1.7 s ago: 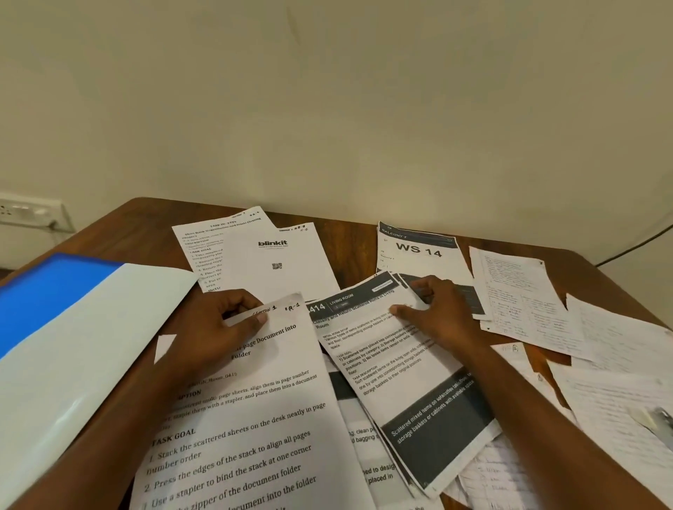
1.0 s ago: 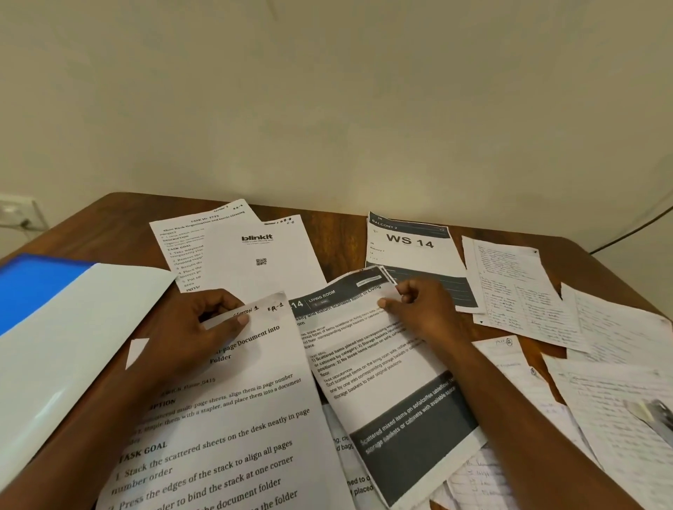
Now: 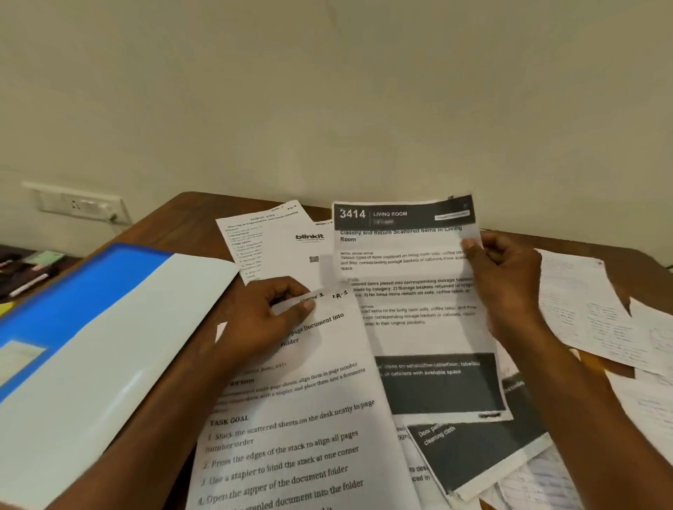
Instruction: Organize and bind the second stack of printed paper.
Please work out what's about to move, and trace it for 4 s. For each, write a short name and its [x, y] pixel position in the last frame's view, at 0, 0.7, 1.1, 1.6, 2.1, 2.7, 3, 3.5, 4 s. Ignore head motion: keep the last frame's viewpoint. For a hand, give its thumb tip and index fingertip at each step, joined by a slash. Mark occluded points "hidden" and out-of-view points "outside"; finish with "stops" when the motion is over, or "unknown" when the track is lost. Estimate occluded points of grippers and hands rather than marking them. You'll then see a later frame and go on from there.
printed paper stack headed Task ID 3649: [300, 405] [305, 398] [298, 403] [300, 400] [313, 410] [312, 412] [305, 408] [303, 405] [301, 411]
dark-banded 3414 Living Room sheet: [415, 307] [383, 361] [382, 388] hidden hidden hidden hidden hidden hidden
dark-banded Entrance/Balcony sheet: [473, 444] [473, 444] [473, 444] [473, 444] [473, 444] [473, 444] [439, 378] stops
left hand: [310, 301]/[310, 305] [298, 286]/[296, 277] [304, 289]/[303, 283] [308, 286]/[305, 282] [311, 291]/[316, 295] [319, 294]/[322, 298] [313, 298]/[316, 304] stops
right hand: [466, 238]/[464, 234] [374, 309]/[366, 301] [357, 327]/[338, 312] [344, 323]/[332, 308] [351, 321]/[342, 312] [352, 320]/[350, 315] [424, 304]/[443, 294] [431, 299]/[444, 305] [436, 282]/[436, 292]

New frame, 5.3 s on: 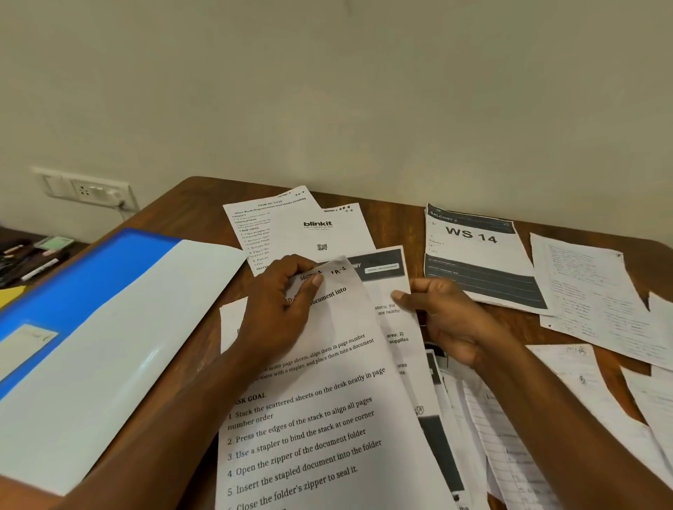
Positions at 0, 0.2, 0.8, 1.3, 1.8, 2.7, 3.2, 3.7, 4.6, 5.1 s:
printed paper stack headed Task ID 3649: [326, 391] [327, 391] [329, 401] [352, 357] [344, 340] [266, 299] [247, 272] [254, 276] [333, 335] [345, 352]
dark-banded 2659 Pillow Covers sheet: [447, 415] [447, 415] [447, 415] [447, 415] [447, 415] [447, 415] [366, 500] [402, 460] [464, 331] [484, 330]
left hand: [317, 273]/[318, 274] [317, 274]/[317, 271] [327, 279]/[327, 278] [314, 272]/[262, 230] [304, 277]/[294, 255] [232, 255]/[219, 239] [206, 246]/[181, 229] [210, 245]/[188, 229] [298, 268]/[287, 241] [321, 280]/[314, 257]
right hand: [394, 299]/[384, 291] [377, 309]/[366, 300] [342, 309]/[343, 307] [394, 282]/[390, 269] [416, 275]/[415, 264] [397, 319]/[401, 305] [396, 368]/[416, 351] [423, 358]/[420, 336] [479, 231]/[478, 239] [476, 227]/[466, 246]

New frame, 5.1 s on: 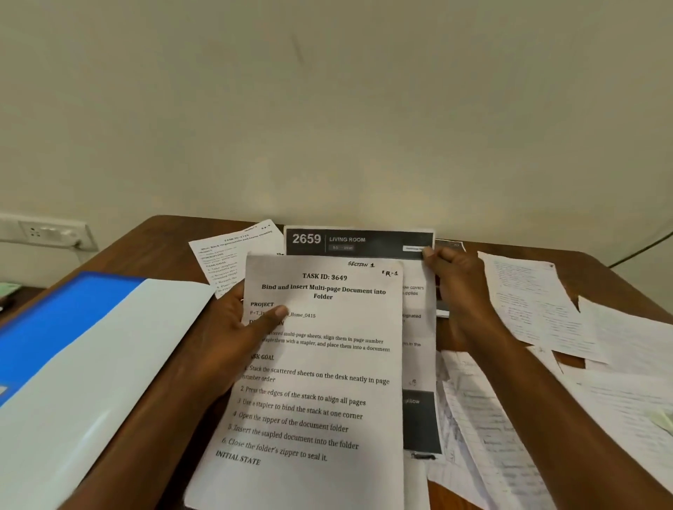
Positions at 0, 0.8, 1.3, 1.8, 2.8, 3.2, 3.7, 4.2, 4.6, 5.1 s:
printed paper stack headed Task ID 3649: [313, 376] [312, 393] [350, 310] [341, 282] [343, 413] [329, 420] [305, 446] [307, 451] [305, 459] [309, 458]
dark-banded 2659 Pillow Covers sheet: [417, 342] [379, 402] hidden hidden hidden hidden hidden hidden hidden hidden
sheet with rack diagrams: [416, 484] [416, 484] [416, 484] [416, 484] [416, 484] [416, 484] [416, 484] [416, 484] [402, 421] [407, 423]
left hand: [286, 308]/[279, 286] [291, 308]/[284, 308] [294, 293]/[256, 243] [303, 305]/[296, 291] [304, 348]/[302, 292] [297, 349]/[310, 305] [315, 350]/[326, 301] [310, 347]/[334, 314] [312, 338]/[326, 317] [302, 336]/[319, 319]
right hand: [424, 249]/[417, 266] [413, 277]/[385, 283] [394, 261]/[413, 249] [381, 283]/[394, 273] [377, 355]/[371, 345] [387, 351]/[384, 345] [364, 372]/[364, 365] [387, 344]/[403, 322] [389, 329]/[393, 322] [380, 332]/[380, 315]

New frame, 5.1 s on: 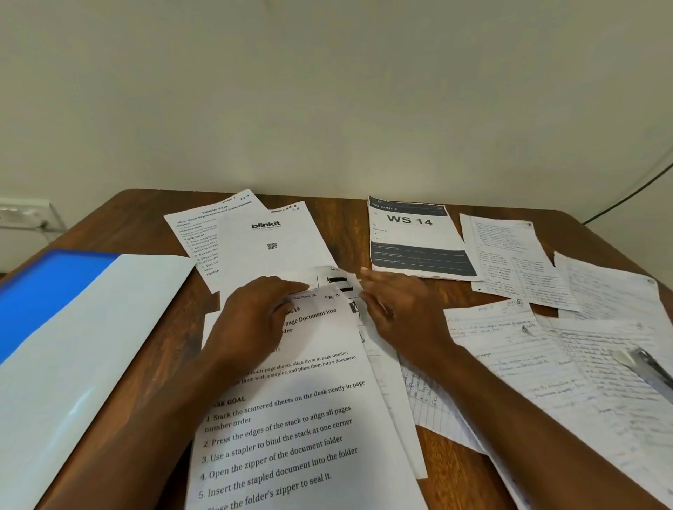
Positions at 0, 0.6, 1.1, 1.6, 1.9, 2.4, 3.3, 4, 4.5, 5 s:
printed paper stack headed Task ID 3649: [300, 415] [298, 414] [298, 408] [275, 388] [287, 382] [329, 283] [341, 312] [335, 245] [322, 313] [301, 313]
sheet with rack diagrams: [387, 368] [381, 352] [369, 354] [336, 353] [345, 373] [341, 131] hidden hidden hidden [420, 289]
left hand: [287, 303]/[303, 284] [292, 298]/[305, 281] [282, 293]/[297, 284] [273, 278]/[286, 268] [280, 278]/[281, 253] [286, 269]/[280, 254] [308, 282]/[304, 260] [288, 264]/[272, 246] [288, 302]/[288, 283] [273, 276]/[272, 270]
right hand: [364, 294]/[363, 278] [373, 287]/[375, 271] [356, 298]/[357, 279] [350, 286]/[329, 291] [327, 316]/[325, 293] [382, 225]/[392, 207] [383, 256]/[410, 235] [416, 223]/[404, 241] [406, 228]/[399, 230] [421, 219]/[426, 228]

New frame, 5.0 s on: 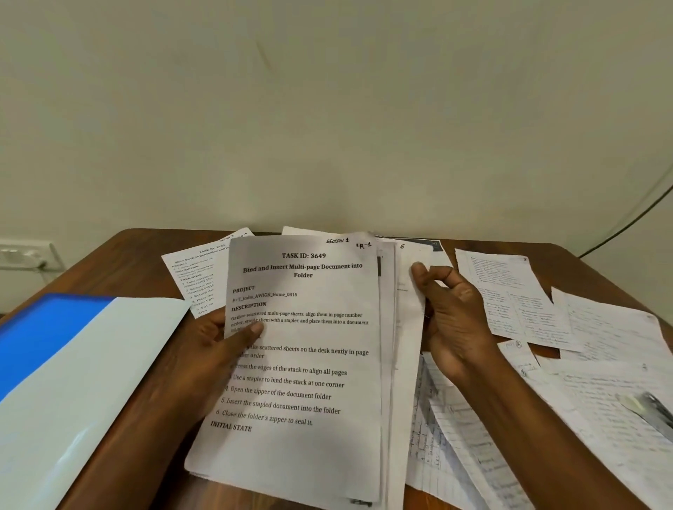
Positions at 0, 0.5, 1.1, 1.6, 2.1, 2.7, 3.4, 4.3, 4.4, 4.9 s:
printed paper stack headed Task ID 3649: [294, 360] [287, 386] [299, 398] [290, 390] [279, 362] [191, 340] [195, 350] [201, 342] [199, 345] [242, 335]
sheet with rack diagrams: [405, 358] [385, 323] [367, 308] [369, 286] hidden hidden hidden hidden hidden hidden
blinkit sheet with QR code: [251, 288] [251, 288] [251, 288] [251, 288] [259, 283] [269, 278] [271, 355] [299, 339] [299, 338] [319, 323]
left hand: [265, 322]/[265, 315] [254, 345]/[259, 326] [277, 349]/[276, 320] [272, 344]/[283, 326] [249, 325]/[247, 302] [148, 318]/[144, 302] [152, 324]/[150, 310] [163, 322]/[166, 302] [161, 322]/[165, 301] [201, 322]/[205, 302]
right hand: [413, 264]/[418, 271] [421, 269]/[425, 261] [406, 287]/[413, 277] [392, 300]/[384, 300] [341, 311]/[347, 291] [282, 301]/[282, 292] [300, 381]/[307, 369] [343, 290]/[344, 299] [342, 290]/[343, 298] [327, 287]/[323, 292]

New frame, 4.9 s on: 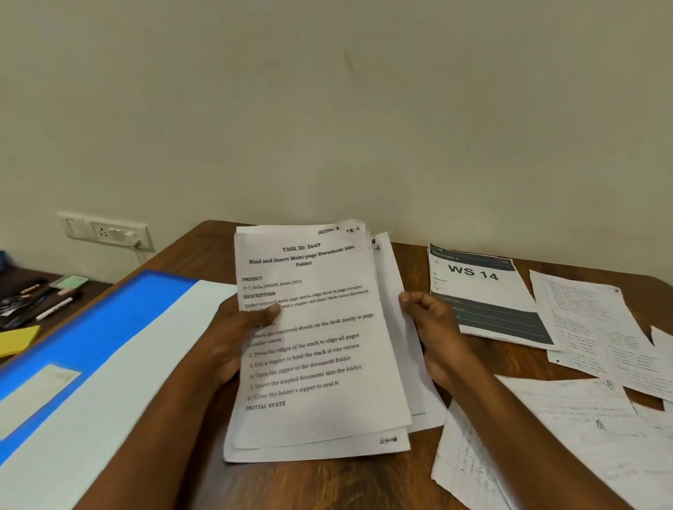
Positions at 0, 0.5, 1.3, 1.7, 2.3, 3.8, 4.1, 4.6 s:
printed paper stack headed Task ID 3649: [313, 331] [327, 341] [267, 330] [274, 341] [286, 350] [399, 301] [393, 309] [385, 315]
sheet with rack diagrams: hidden hidden hidden hidden hidden [482, 143] [427, 170] [409, 164]
blinkit sheet with QR code: [400, 331] [415, 394] hidden hidden hidden hidden hidden hidden
printed Task ID 1723 sheet: [332, 263] [332, 263] [320, 316] [357, 385] [382, 341] hidden hidden hidden
left hand: [280, 313]/[283, 295] [292, 324]/[290, 303] [233, 309]/[207, 289] [244, 318]/[234, 293] [258, 318]/[251, 294] [342, 265]/[272, 198] [348, 314]/[314, 269] [339, 324]/[317, 296]
right hand: [399, 295]/[395, 300] [388, 305]/[375, 303] [365, 377]/[370, 364] [384, 352]/[394, 332] [407, 291]/[404, 299] [470, 260]/[509, 251] [443, 301]/[481, 278] [441, 310]/[461, 285]

